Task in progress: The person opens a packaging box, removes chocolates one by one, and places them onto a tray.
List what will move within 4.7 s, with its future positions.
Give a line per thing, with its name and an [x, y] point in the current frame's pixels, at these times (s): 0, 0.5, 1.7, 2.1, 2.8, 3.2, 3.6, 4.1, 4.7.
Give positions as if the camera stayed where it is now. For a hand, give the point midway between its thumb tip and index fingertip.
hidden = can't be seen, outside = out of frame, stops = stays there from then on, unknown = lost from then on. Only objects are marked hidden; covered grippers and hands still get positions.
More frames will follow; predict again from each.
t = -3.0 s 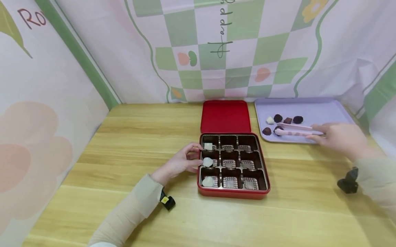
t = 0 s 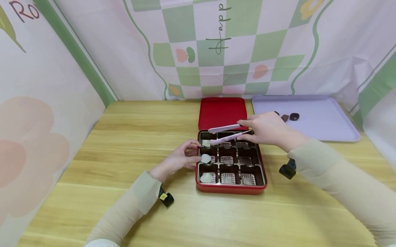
pink tongs: [234, 132] [226, 133] [220, 137] [223, 137] [228, 136] [235, 134] [246, 136] [260, 138] [278, 137]
white square chocolate: [206, 143] [206, 143] [206, 142] [206, 140] [209, 137] [215, 134] [226, 135] [238, 136] [255, 133]
right hand: [247, 131] [239, 132] [233, 136] [236, 135] [244, 135] [250, 133] [263, 136] [276, 140] [295, 141]

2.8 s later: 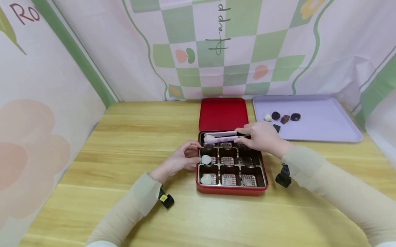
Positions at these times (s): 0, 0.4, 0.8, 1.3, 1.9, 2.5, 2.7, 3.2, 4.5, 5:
pink tongs: [228, 137] [235, 135] [246, 136] [261, 139] [279, 138] [293, 133] [299, 131] [310, 130] [301, 128] [286, 131]
white square chocolate: [209, 138] [215, 135] [226, 135] [239, 137] [255, 134] [270, 128] [276, 126] [287, 125] hidden [289, 127]
right hand: [244, 136] [250, 134] [264, 137] [276, 140] [296, 142] [310, 138] [315, 136] [325, 134] [317, 133] [301, 135]

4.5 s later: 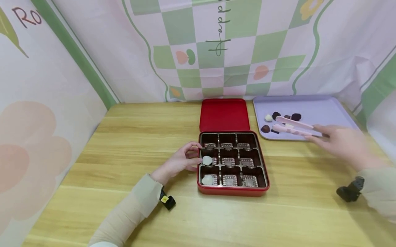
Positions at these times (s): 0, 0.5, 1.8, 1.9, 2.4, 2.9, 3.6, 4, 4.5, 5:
pink tongs: [301, 128] [286, 131] [235, 149] [234, 149] [228, 150] [221, 152] [222, 153] [226, 152] [233, 148] [246, 147]
white round chocolate: [207, 161] [207, 161] [207, 161] [207, 161] [207, 161] [207, 161] [207, 161] [208, 159] [213, 152] [225, 150]
right hand: [318, 133] [301, 135] [248, 146] [247, 147] [240, 147] [233, 149] [234, 151] [239, 150] [248, 146] [262, 147]

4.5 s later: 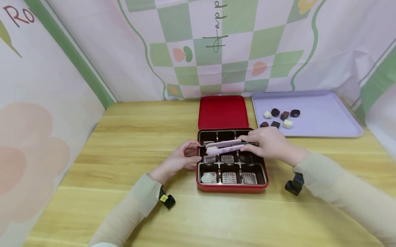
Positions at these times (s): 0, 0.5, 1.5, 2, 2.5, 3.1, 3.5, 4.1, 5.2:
pink tongs: [231, 145] [245, 145] [285, 141] [302, 136] [319, 127] [321, 128] [322, 127] [319, 125] [267, 147]
white round chocolate: [212, 150] [224, 147] [261, 138] [280, 130] [298, 121] [300, 123] stops
right hand: [247, 144] [261, 144] [302, 144] [321, 140] [338, 133] [337, 133] [340, 132] [337, 131] [283, 148]

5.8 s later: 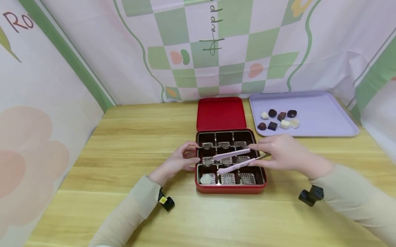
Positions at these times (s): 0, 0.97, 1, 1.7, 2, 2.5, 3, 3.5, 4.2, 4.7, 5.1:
pink tongs: [241, 158] [220, 165] [221, 165] [218, 168] [218, 168] [220, 167] [225, 165] [246, 153] [279, 145] [294, 138] [318, 126]
white oval chocolate: [205, 179] [205, 179] [205, 179] [206, 179] [206, 179] [206, 180] [206, 174] [226, 156] [256, 144] [270, 134] [295, 120]
right hand: [256, 157] [233, 163] [232, 163] [231, 166] [231, 166] [232, 164] [238, 161] [261, 152] [294, 147] [311, 142] [336, 131]

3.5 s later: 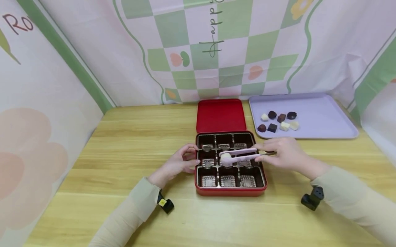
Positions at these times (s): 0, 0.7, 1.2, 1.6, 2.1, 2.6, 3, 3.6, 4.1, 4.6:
pink tongs: [246, 155] [279, 147] [294, 140] [318, 128] [326, 126] [327, 127] [329, 125] [318, 126] [293, 144] [288, 153]
white oval chocolate: [226, 158] [256, 146] [270, 135] [295, 122] [304, 123] stops
right hand: [261, 154] [294, 149] [311, 144] [336, 133] [342, 130] [344, 132] [346, 131] [335, 132] [310, 146] [304, 155]

